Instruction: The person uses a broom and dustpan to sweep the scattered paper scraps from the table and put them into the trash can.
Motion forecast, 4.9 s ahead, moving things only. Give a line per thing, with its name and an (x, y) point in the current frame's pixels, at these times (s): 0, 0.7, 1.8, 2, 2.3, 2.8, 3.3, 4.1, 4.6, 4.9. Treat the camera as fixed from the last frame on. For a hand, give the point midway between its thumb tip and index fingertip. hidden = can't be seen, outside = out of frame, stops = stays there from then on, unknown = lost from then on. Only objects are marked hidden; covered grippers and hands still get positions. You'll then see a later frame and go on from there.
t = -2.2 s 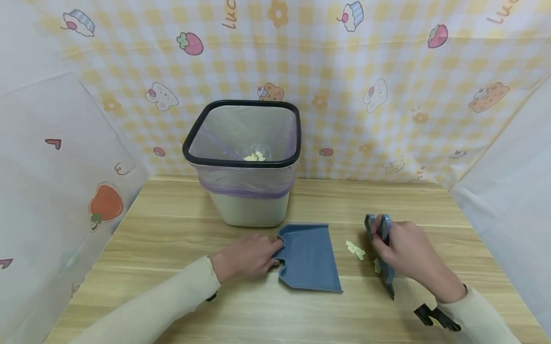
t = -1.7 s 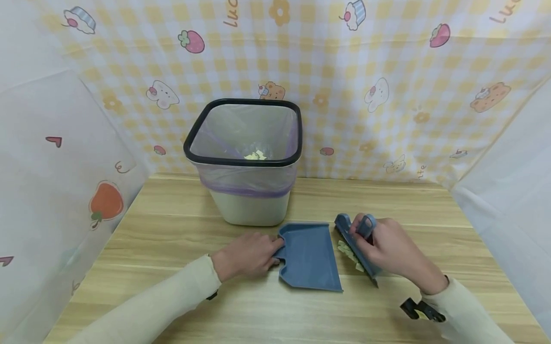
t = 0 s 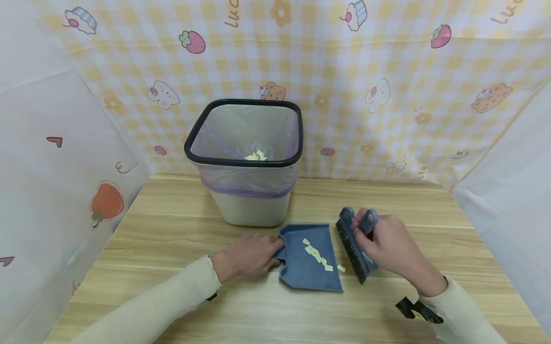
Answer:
blue plastic dustpan: (308, 256) (308, 257) (307, 257) (307, 257) (307, 257) (309, 257) (311, 255) (315, 248) (319, 243) (322, 239)
blue hand broom with black bristles: (357, 245) (346, 247) (320, 241) (336, 240) (358, 243) (367, 246) stops
pile of pale yellow paper scraps: (317, 255) (317, 255) (301, 257) (302, 257) (302, 257) (302, 257) (304, 255) (308, 248) (310, 244) (313, 239)
left hand: (276, 257) (276, 257) (276, 256) (276, 256) (276, 256) (277, 255) (279, 253) (279, 247) (281, 243) (282, 239)
right hand: (352, 231) (342, 231) (319, 224) (336, 222) (358, 225) (367, 228) stops

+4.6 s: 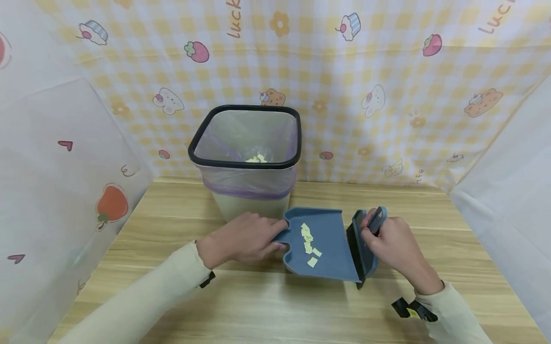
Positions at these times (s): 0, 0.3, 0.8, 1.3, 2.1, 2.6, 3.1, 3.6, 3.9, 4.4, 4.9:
blue plastic dustpan: (318, 243) (320, 238) (324, 229) (325, 213) (327, 207) (335, 200) (332, 174) (301, 145) (275, 136) (244, 126) (235, 124)
blue hand broom with black bristles: (363, 247) (364, 246) (367, 247) (363, 258) (363, 254) (362, 251) (361, 248) stops
pile of pale yellow paper scraps: (309, 244) (311, 238) (314, 229) (315, 214) (318, 208) (325, 202) (321, 177) (292, 149) (269, 138) (239, 131) (229, 129)
left hand: (280, 243) (281, 239) (282, 228) (281, 213) (285, 206) (288, 198) (283, 174) (255, 148) (235, 139) (207, 130) (199, 128)

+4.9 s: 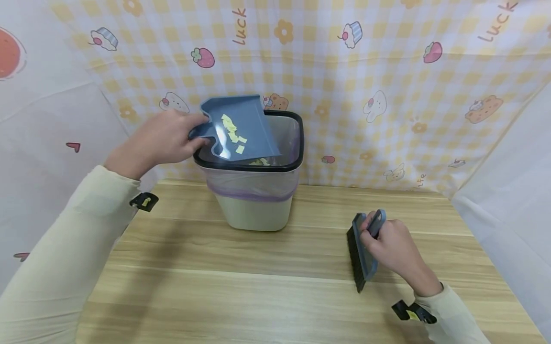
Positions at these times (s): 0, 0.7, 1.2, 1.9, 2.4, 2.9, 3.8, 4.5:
blue plastic dustpan: (238, 128) (248, 118) (250, 119) (251, 118) (240, 118) (244, 129) (272, 142) (301, 172)
pile of pale yellow paper scraps: (233, 133) (244, 145) (259, 160) hidden hidden hidden hidden hidden
left hand: (204, 131) (213, 108) (214, 107) (212, 107) (200, 116) (202, 131) (222, 144) (244, 173)

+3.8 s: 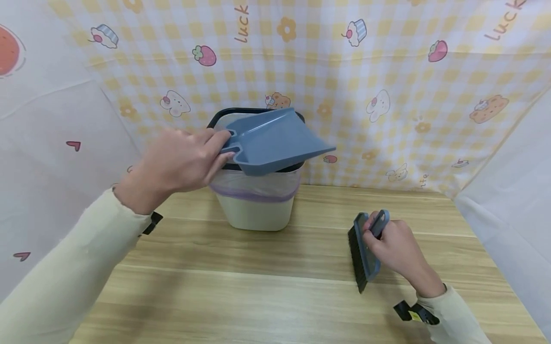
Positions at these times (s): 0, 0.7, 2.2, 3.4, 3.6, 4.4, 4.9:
blue plastic dustpan: (275, 141) (304, 172) (316, 244) (312, 255) stops
blue hand broom with black bristles: (364, 250) (364, 251) (365, 251) (365, 251) (365, 252) (365, 250) (329, 250)
left hand: (224, 144) (246, 173) (273, 241) (281, 249) stops
right hand: (364, 232) (365, 233) (365, 233) (364, 233) (365, 234) (364, 235) (337, 265)

